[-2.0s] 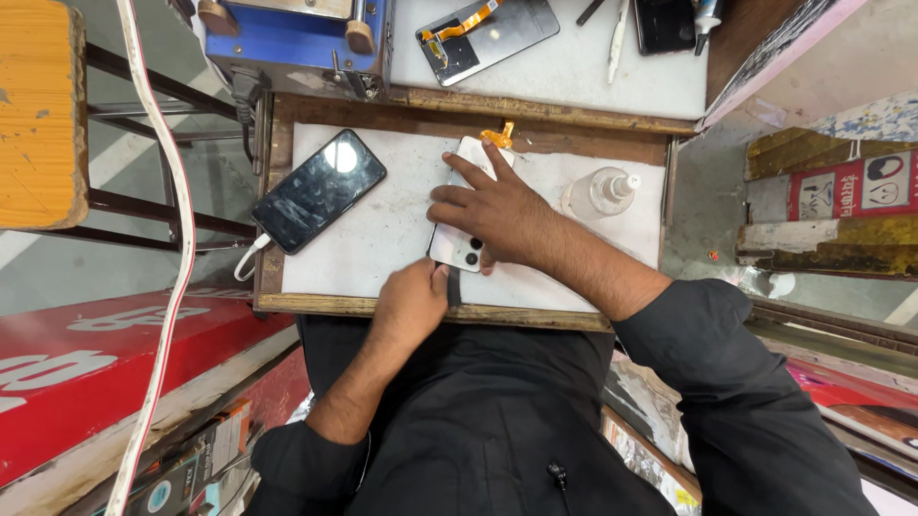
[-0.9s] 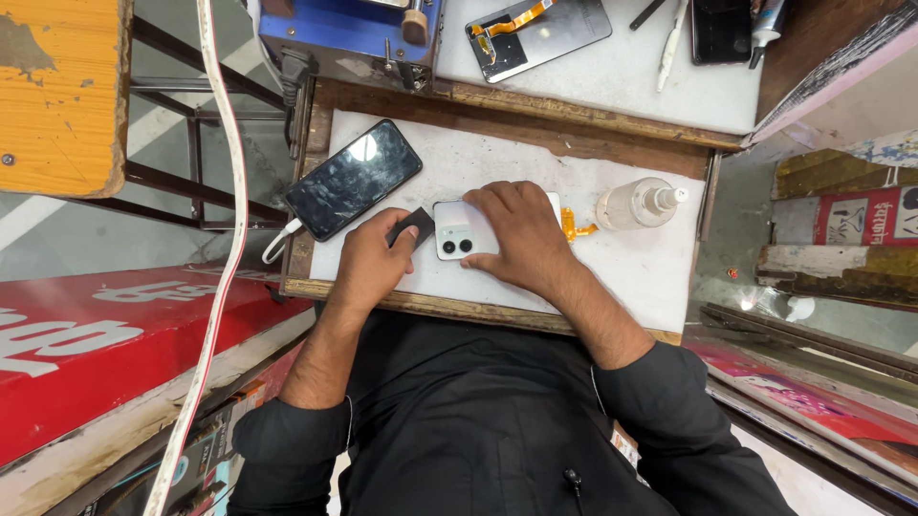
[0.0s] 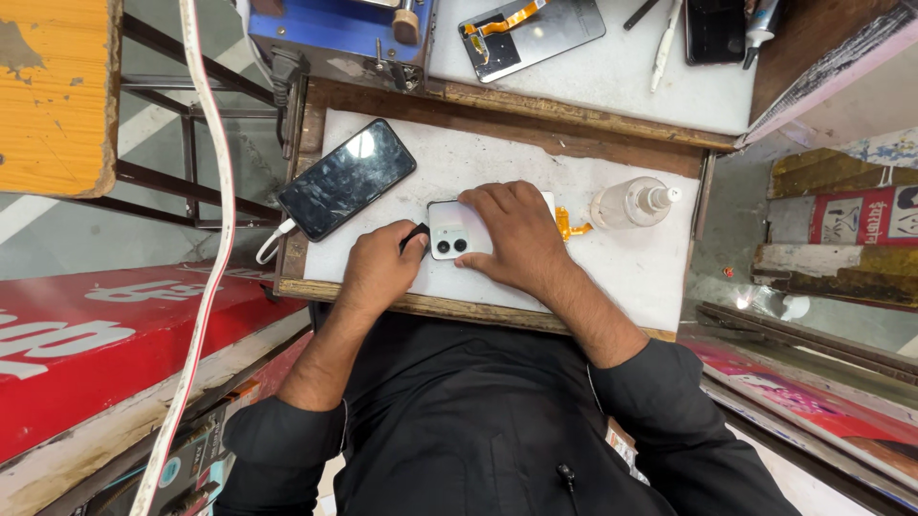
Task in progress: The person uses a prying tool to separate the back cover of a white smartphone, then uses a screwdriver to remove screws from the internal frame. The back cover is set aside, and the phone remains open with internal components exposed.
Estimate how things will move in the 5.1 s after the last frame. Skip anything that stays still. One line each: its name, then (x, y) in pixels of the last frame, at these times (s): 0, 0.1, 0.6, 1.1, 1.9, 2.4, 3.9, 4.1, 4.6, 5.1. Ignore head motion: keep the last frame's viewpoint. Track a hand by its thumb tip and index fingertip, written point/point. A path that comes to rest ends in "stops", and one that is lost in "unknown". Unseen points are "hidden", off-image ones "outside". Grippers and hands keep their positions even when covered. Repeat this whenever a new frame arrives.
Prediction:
thin dark prying card: (416, 235) (417, 237) (419, 243) (420, 242) (408, 213) (423, 235) (414, 198) (407, 210) (409, 220) (437, 245)
left hand: (424, 239)/(418, 240) (424, 241)/(417, 244) (425, 247)/(416, 255) (426, 244)/(418, 254) (419, 216)/(409, 233) (434, 230)/(427, 235) (421, 203)/(410, 219) (416, 212)/(411, 229) (418, 222)/(422, 239) (439, 239)/(444, 255)
right hand: (459, 268)/(464, 196) (458, 267)/(463, 197) (459, 268)/(464, 196) (459, 266)/(463, 198) (466, 246)/(483, 180) stops

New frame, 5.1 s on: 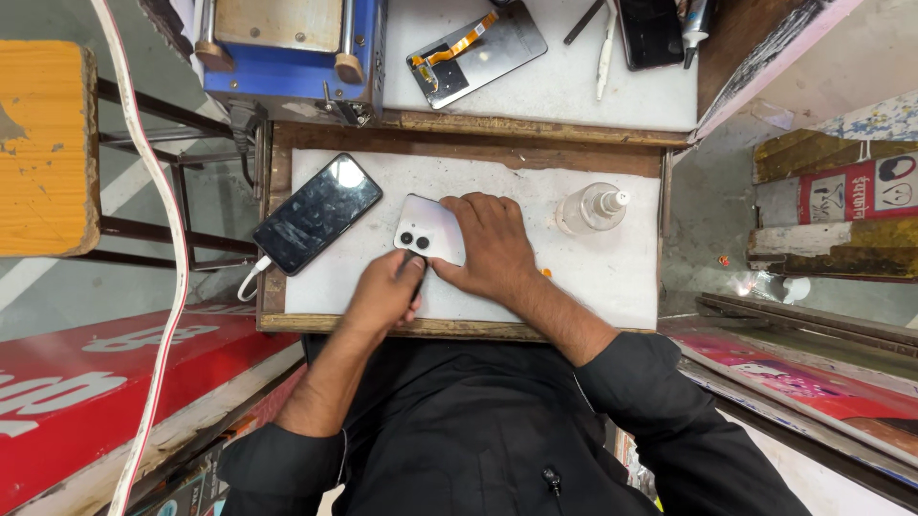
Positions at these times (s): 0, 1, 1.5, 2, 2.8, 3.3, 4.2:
thin dark prying card: (415, 267) (380, 242) (383, 249) (388, 254) (395, 258) (393, 255) (378, 242)
left hand: (415, 261)/(423, 275) (390, 241)/(393, 251) (391, 247)/(394, 260) (398, 250)/(405, 266) (406, 253)/(413, 269) (404, 250)/(412, 265) (383, 242)/(374, 247)
right hand: (437, 264)/(447, 201) (445, 259)/(433, 196) (444, 229)/(441, 206) (445, 225)/(443, 205) (446, 225)/(445, 205) (448, 220)/(447, 205) (443, 270)/(447, 204)

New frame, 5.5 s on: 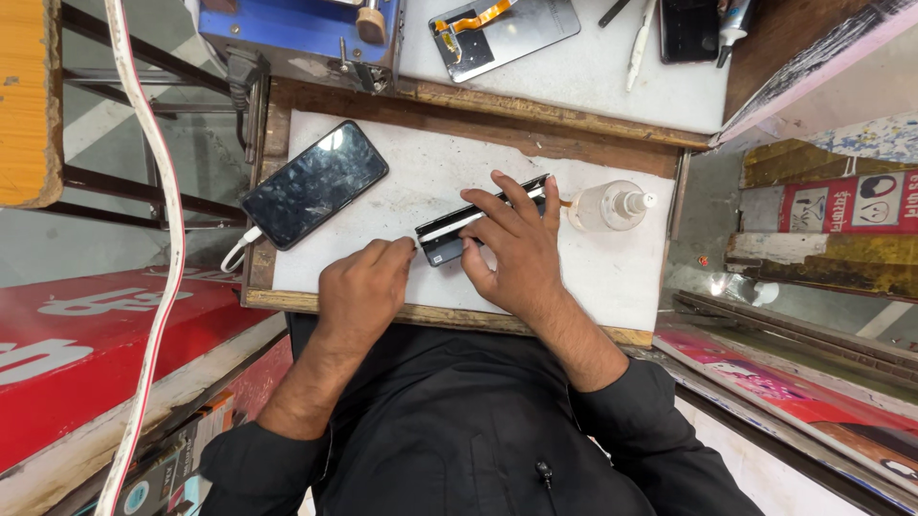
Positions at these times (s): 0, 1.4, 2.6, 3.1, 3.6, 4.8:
smartphone body: (466, 221) (463, 207) (465, 197) (473, 191) (466, 225) (464, 235)
phone back cover, white outside and grey inside: (450, 251) (452, 252) (458, 259) (484, 239) (520, 230) (509, 229)
thin dark prying card: hidden hidden hidden (406, 217) (440, 271) (348, 238)
left hand: (405, 256)/(405, 247) (390, 261)/(391, 242) (405, 260)/(406, 243) (426, 210)/(425, 197) (432, 282)/(434, 276) (464, 216)/(450, 195)
right hand: (470, 243)/(470, 241) (469, 256)/(466, 250) (474, 258)/(472, 252) (498, 243)/(498, 221) (517, 269)/(502, 241) (523, 273)/(528, 243)

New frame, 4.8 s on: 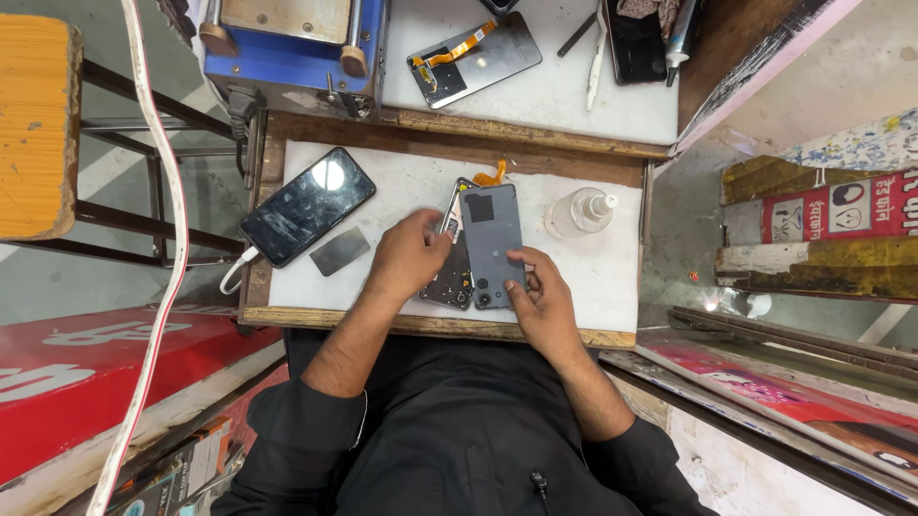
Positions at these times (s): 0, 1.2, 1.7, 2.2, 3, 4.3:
smartphone body: (450, 251) (435, 249) (412, 284) (471, 255) stops
phone back cover, white outside and grey inside: (493, 245) (536, 146) (433, 203) stops
clear spray bottle: (579, 214) (579, 214) (579, 214) (580, 208) (557, 18) outside
left hand: (449, 233)/(435, 215) (429, 267)/(427, 257) (405, 304)/(404, 290) (464, 286)/(473, 278) (417, 300)/(421, 288) (422, 309)/(422, 299)
right hand: (508, 284)/(510, 255) (594, 135)/(581, 100) (490, 225)/(484, 206) (558, 220)/(598, 174) (522, 25)/outside (597, 26)/outside

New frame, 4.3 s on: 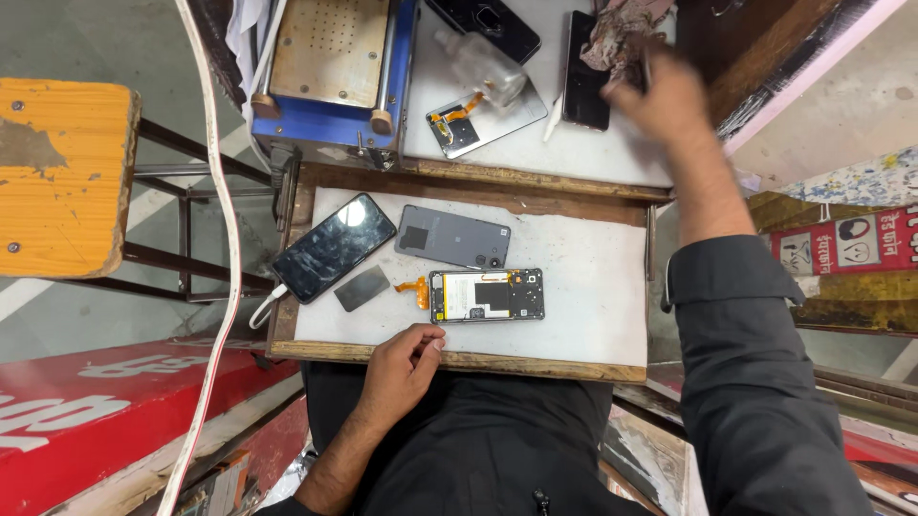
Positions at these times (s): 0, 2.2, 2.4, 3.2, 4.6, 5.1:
red screwdriver: hidden hidden (510, 12) (392, 289) (302, 284) (389, 253)
silver display panel with orange flex cable: hidden hidden hidden (415, 294) (370, 310) (490, 282)
left hand: (439, 344)/(439, 334) (424, 343)/(431, 339) (424, 349)/(431, 343) (396, 308)/(391, 288) (334, 295)/(307, 267) (423, 254)/(407, 236)
right hand: (600, 85)/(629, 28) outside outside (517, 335)/(529, 269) (515, 345)/(529, 308) (528, 332)/(553, 264)

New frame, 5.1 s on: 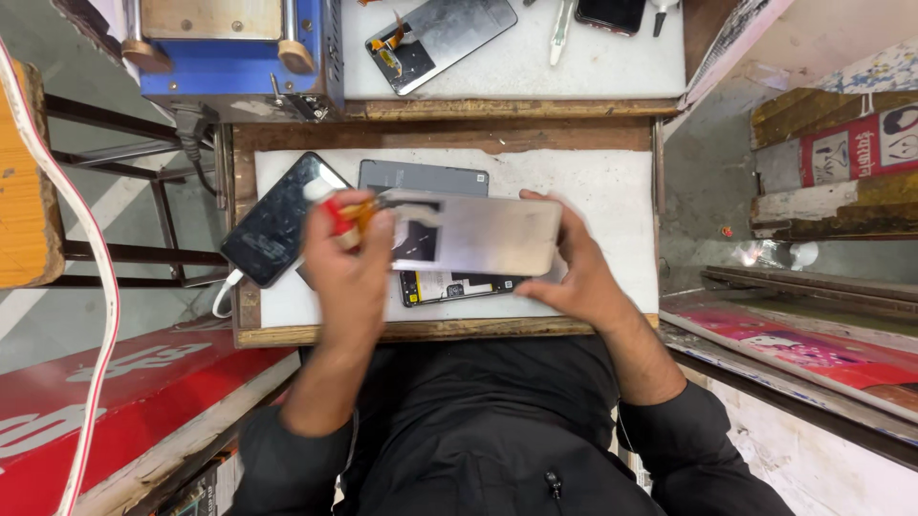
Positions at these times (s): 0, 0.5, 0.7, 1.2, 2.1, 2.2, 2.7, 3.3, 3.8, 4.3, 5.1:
red screwdriver: (344, 216) (365, 189) (334, 260) (417, 274) (368, 267) (355, 272) (347, 277) (378, 252) (410, 249) (404, 246) (395, 241)
silver display panel with orange flex cable: (470, 235) (577, 169) stops
left hand: (386, 213)/(364, 194) (369, 209)/(389, 196) (344, 271)/(353, 269) (439, 311)/(416, 256) (371, 275)/(374, 256) (366, 276)/(366, 266) (367, 275)/(328, 252) (406, 248)/(373, 224) (418, 251)/(404, 228) (411, 268)/(415, 241) (401, 248)/(394, 224)
right hand: (521, 286)/(544, 204) (642, 199)/(655, 166) (614, 228)/(637, 195) (508, 233)/(511, 230) (619, 250)/(618, 234) (549, 281)/(544, 250) (537, 237)/(538, 228) (549, 238)/(547, 228) (536, 240)/(535, 230) (533, 241)/(531, 229) (529, 239)/(527, 227)

